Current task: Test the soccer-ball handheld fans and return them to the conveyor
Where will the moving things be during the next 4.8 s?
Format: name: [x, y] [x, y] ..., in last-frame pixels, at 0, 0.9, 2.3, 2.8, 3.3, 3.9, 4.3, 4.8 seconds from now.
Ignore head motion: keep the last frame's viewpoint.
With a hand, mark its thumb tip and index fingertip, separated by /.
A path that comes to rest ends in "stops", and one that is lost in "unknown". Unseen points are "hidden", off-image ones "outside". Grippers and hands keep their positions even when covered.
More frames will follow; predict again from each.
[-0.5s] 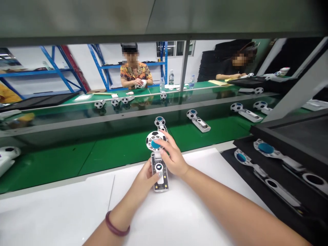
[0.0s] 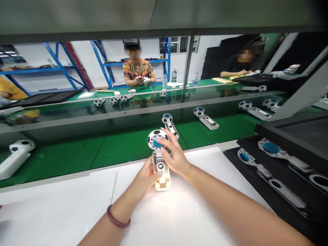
soccer-ball handheld fan: [160, 159] [160, 159] [161, 142] hidden hidden [161, 130] [169, 129] [169, 129]
left hand: [164, 169]/[161, 154] [164, 173]/[161, 152] [155, 168]/[155, 151] [162, 168]/[164, 167] [160, 172]/[166, 173] [162, 178]/[170, 177] [161, 177]/[170, 176] [84, 148]/[86, 147]
right hand: [162, 150]/[155, 141] [161, 149]/[155, 139] [156, 152]/[156, 148] unknown

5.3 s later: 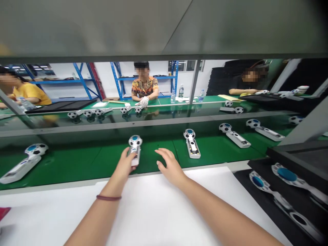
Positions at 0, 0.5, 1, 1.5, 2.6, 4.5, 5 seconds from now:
soccer-ball handheld fan: [135, 150] [169, 160] [167, 170] [166, 171] [164, 170] hidden [179, 143]
left hand: [135, 153]/[129, 148] [169, 177]/[157, 158] [169, 176]/[165, 160] [169, 175]/[165, 159] [169, 179]/[163, 161] unknown
right hand: [159, 161]/[155, 151] [168, 154]/[164, 144] [163, 164]/[158, 154] [163, 163]/[159, 153] [163, 161]/[163, 146] [173, 150]/[169, 143] [179, 149]/[176, 140]

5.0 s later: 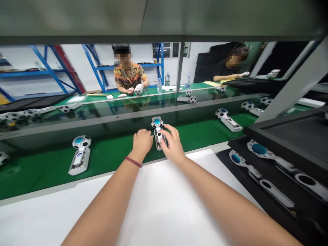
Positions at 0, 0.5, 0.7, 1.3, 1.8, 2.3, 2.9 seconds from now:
soccer-ball handheld fan: [159, 133] [166, 134] stops
soccer-ball handheld fan: [80, 154] [92, 151] [97, 150] [145, 174] stops
right hand: [163, 139]/[159, 131] [146, 156]/[138, 151] [146, 155]/[141, 145] [146, 150]/[146, 138] [147, 148]/[152, 134] [141, 164]/[135, 160] [140, 165]/[136, 168]

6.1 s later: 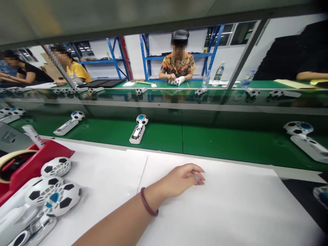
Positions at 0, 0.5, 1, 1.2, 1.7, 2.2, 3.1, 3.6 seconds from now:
soccer-ball handheld fan: [138, 128] [138, 128] [154, 130] [167, 135] [188, 159] [191, 165] stops
left hand: [196, 180]/[204, 175] [146, 132]/[150, 129] [156, 135]/[153, 137] [168, 142]/[167, 142] [191, 175]/[182, 158] [194, 177]/[186, 164] [195, 178]/[188, 164] [194, 181]/[189, 166]

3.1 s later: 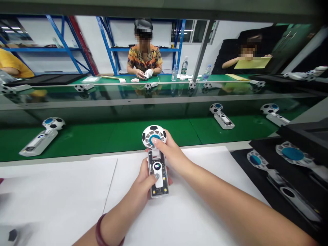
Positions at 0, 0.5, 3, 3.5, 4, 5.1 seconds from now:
soccer-ball handheld fan: [157, 161] [156, 160] [116, 100] [171, 116] [196, 115] [196, 115]
soccer-ball handheld fan: [43, 136] [43, 136] [43, 136] [43, 136] [120, 124] hidden
left hand: [162, 172]/[158, 159] [162, 175]/[159, 161] [134, 113]/[131, 112] [125, 126]/[120, 121] [124, 127]/[120, 129] [160, 116]/[157, 109]
right hand: [151, 138]/[154, 133] [169, 128]/[153, 132] [160, 140]/[158, 140] [175, 129]/[172, 130] [165, 135]/[163, 135] [154, 156]/[150, 143]

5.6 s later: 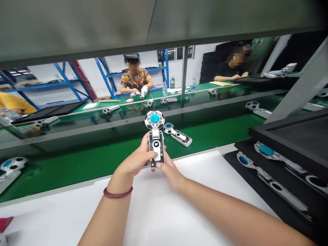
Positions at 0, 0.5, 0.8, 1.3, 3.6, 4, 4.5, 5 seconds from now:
left hand: [160, 153]/[158, 134] [159, 153]/[158, 137] [158, 156]/[157, 138] [159, 160]/[158, 138] unknown
right hand: [155, 164]/[152, 150] [153, 168]/[149, 154] [154, 170]/[150, 154] [153, 169]/[151, 152] [148, 176]/[142, 173] [146, 183]/[139, 180] [141, 200]/[137, 202] [140, 200]/[132, 201]

